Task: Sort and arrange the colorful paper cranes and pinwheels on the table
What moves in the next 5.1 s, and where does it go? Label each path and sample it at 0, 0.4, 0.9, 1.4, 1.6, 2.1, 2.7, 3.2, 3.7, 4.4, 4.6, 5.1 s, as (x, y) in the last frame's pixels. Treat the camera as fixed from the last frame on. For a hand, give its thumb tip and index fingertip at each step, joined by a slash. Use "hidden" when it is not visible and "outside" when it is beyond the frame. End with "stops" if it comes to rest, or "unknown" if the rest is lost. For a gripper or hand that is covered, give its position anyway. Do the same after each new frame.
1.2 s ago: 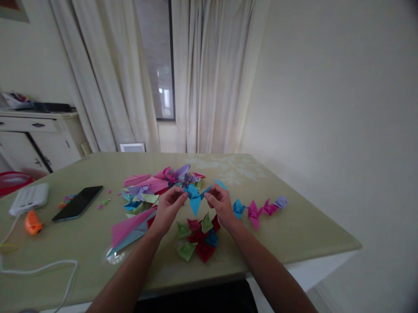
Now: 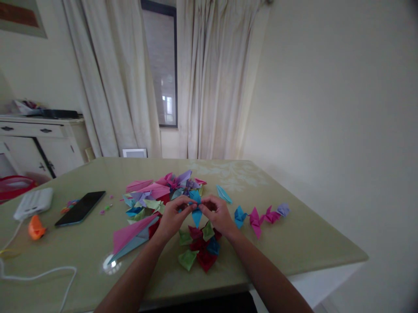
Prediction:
blue paper crane: (197, 208) (196, 208) (197, 208) (197, 207) (196, 208) (197, 205) (246, 203) (250, 209) stops
small blue origami boat: hidden hidden hidden hidden hidden hidden (180, 208) (182, 206) (185, 199) (193, 197) stops
left hand: (197, 205)/(196, 205) (198, 205)/(197, 206) (197, 205)/(197, 205) (197, 204)/(198, 206) (196, 204)/(198, 206) (194, 204)/(197, 204) (176, 210)/(180, 208) (177, 210)/(183, 204) (192, 202)/(188, 192) (189, 198)/(189, 197) stops
right hand: (198, 205)/(199, 206) (199, 206)/(197, 204) (199, 204)/(198, 205) (199, 204)/(198, 205) (198, 205)/(197, 205) (199, 203)/(199, 204) (251, 201)/(251, 204) (252, 195)/(252, 196) (191, 199)/(190, 198) (196, 197)/(197, 196) stops

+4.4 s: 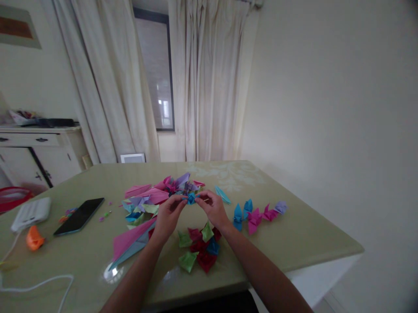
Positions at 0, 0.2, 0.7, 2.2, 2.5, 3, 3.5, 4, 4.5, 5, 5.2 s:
small blue origami boat: (191, 199) (192, 199) (192, 200) (194, 224) stops
yellow origami boat: hidden hidden hidden (186, 211) (185, 220) stops
light pink paper airplane: (155, 196) (155, 196) (155, 196) (155, 196) (155, 196) (155, 196) (159, 196) (160, 192) (179, 197) (196, 187) (213, 174)
left hand: (187, 200)/(187, 199) (188, 201)/(187, 199) (189, 201)/(188, 201) (182, 203)/(182, 200) (184, 211)/(188, 206) (185, 217)/(188, 218) (157, 200)/(157, 189) (155, 196)/(159, 190) (179, 199)/(183, 199) stops
right hand: (194, 199)/(195, 198) (194, 198)/(195, 198) (194, 199)/(194, 200) (200, 219)/(195, 220) (197, 216)/(197, 219) (199, 221)/(197, 220) (198, 220)/(197, 217) (198, 222)/(197, 218) (193, 208)/(195, 190) (206, 191)/(205, 190) (221, 181)/(220, 178)

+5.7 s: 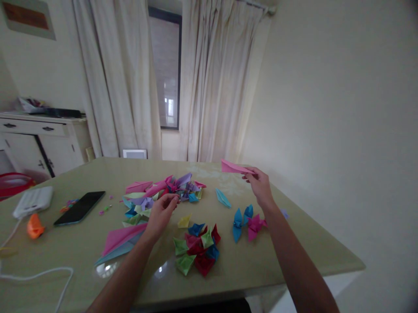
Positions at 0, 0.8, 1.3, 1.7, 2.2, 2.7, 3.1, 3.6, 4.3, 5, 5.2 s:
light pink paper airplane: (234, 168) (241, 184) (237, 190) (233, 196) stops
small blue origami boat: (193, 198) (195, 198) (195, 198) (198, 200) (201, 221) (197, 225) stops
small purple origami boat: hidden hidden hidden hidden hidden (184, 202) (187, 199) (198, 205) (209, 190) (214, 189) (214, 188)
left hand: (180, 196)/(179, 198) (190, 200)/(196, 195) (193, 202)/(195, 197) (197, 206)/(197, 200) (178, 206)/(186, 199) (178, 206)/(182, 205) (183, 202)/(186, 199) (193, 205)/(193, 204) (178, 206)/(182, 202) (181, 206)/(181, 202) (183, 205)/(185, 201)
right hand: (245, 173)/(243, 169) (237, 175)/(234, 172) (212, 187)/(208, 184) (198, 204)/(196, 199) (203, 218)/(202, 219) (201, 224)/(199, 226) (200, 214)/(199, 211) (200, 205)/(200, 205) (214, 193)/(213, 193) (221, 191)/(219, 190) (222, 191)/(218, 190)

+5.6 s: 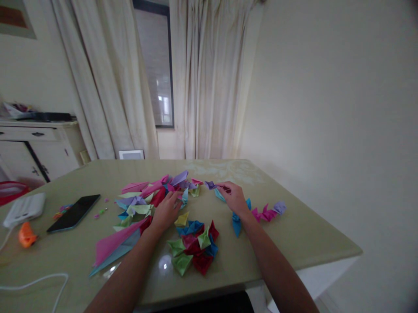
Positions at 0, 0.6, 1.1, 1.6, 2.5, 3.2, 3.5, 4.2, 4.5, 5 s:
small purple origami boat: (210, 184) (209, 188) (208, 189) (202, 205) hidden (196, 217) stops
pale blue paper crane: (185, 197) (179, 191) (179, 189) (178, 190) (195, 203) (222, 211) stops
magenta paper crane: hidden hidden hidden hidden (168, 184) (168, 184) (174, 197) (216, 181) (289, 186) (298, 215)
left hand: (180, 201)/(183, 196) (175, 195)/(179, 193) (176, 193)/(176, 192) (176, 192)/(175, 189) (196, 205)/(195, 205) (180, 205)/(180, 203) (173, 200)/(175, 197) (169, 191)/(173, 186) (153, 194)/(154, 189) (153, 191)/(154, 190)
right hand: (218, 187)/(214, 186) (216, 189)/(213, 187) (215, 190)/(212, 189) (210, 204)/(206, 204) (197, 199)/(196, 201) (226, 208)/(220, 211) (216, 199)/(209, 200) (221, 184)/(218, 183) (293, 188)/(293, 189) (300, 214)/(302, 218)

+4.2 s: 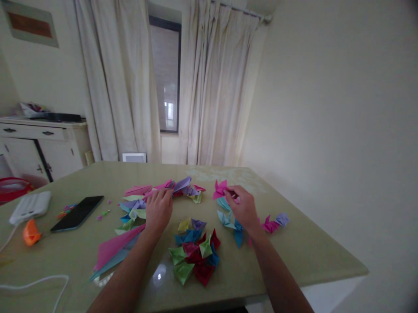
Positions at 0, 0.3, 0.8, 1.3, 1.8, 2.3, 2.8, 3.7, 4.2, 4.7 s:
magenta paper crane: (221, 189) (292, 197) (300, 228) stops
pink paper airplane: (157, 190) (158, 189) (159, 188) (170, 186) (180, 193) (231, 180) (234, 186) (240, 198) stops
pale green paper pinwheel: hidden (144, 196) (144, 196) (156, 198) (163, 199) (168, 199) (167, 197) (179, 184) (205, 175) hidden
red paper airplane: (167, 203) (167, 203) (167, 203) (167, 203) (167, 203) (167, 203) (167, 203) (167, 203) (174, 203) (178, 208)
left hand: (172, 196)/(176, 191) (156, 199)/(157, 193) (156, 195)/(157, 194) (166, 192)/(167, 191) (174, 200)/(176, 188) (169, 207)/(171, 205) (163, 207)/(164, 197) (177, 192)/(175, 187) (169, 198)/(172, 193) (169, 208)/(177, 207)
right hand: (224, 192)/(222, 191) (296, 199)/(295, 200) (303, 227)/(304, 231) (211, 201)/(208, 194) (189, 192)/(186, 192) (240, 180)/(239, 181) (231, 188)/(229, 184) (190, 188)/(192, 184) (210, 173)/(210, 175) unknown

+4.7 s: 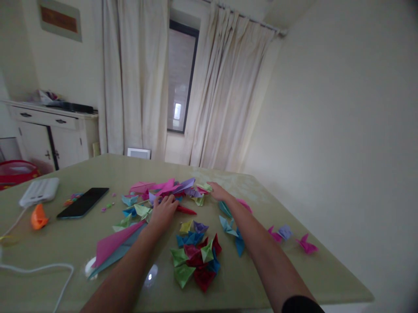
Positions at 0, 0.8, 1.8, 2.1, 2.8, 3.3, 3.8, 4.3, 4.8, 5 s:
red paper airplane: (185, 210) (187, 190) (248, 204) (254, 207) stops
lavender paper crane: (153, 197) (153, 197) (187, 188) (199, 199) (234, 228) (236, 240) (241, 242) stops
pale green paper crane: (142, 211) (142, 211) (142, 211) (142, 211) (161, 202) (170, 197) (197, 220) (253, 245) (260, 244) (265, 257)
yellow origami boat: hidden hidden hidden (156, 203) (156, 203) (156, 203) (156, 203) (161, 206) (166, 209) (172, 202)
left hand: (172, 208)/(179, 208) (186, 194)/(191, 193) (180, 195)/(184, 194) (192, 205)/(195, 203) (157, 207)/(158, 202) (174, 197)/(176, 191) (191, 209)/(197, 202) (169, 206)/(171, 202) (161, 208)/(165, 206) (171, 208)/(175, 204)

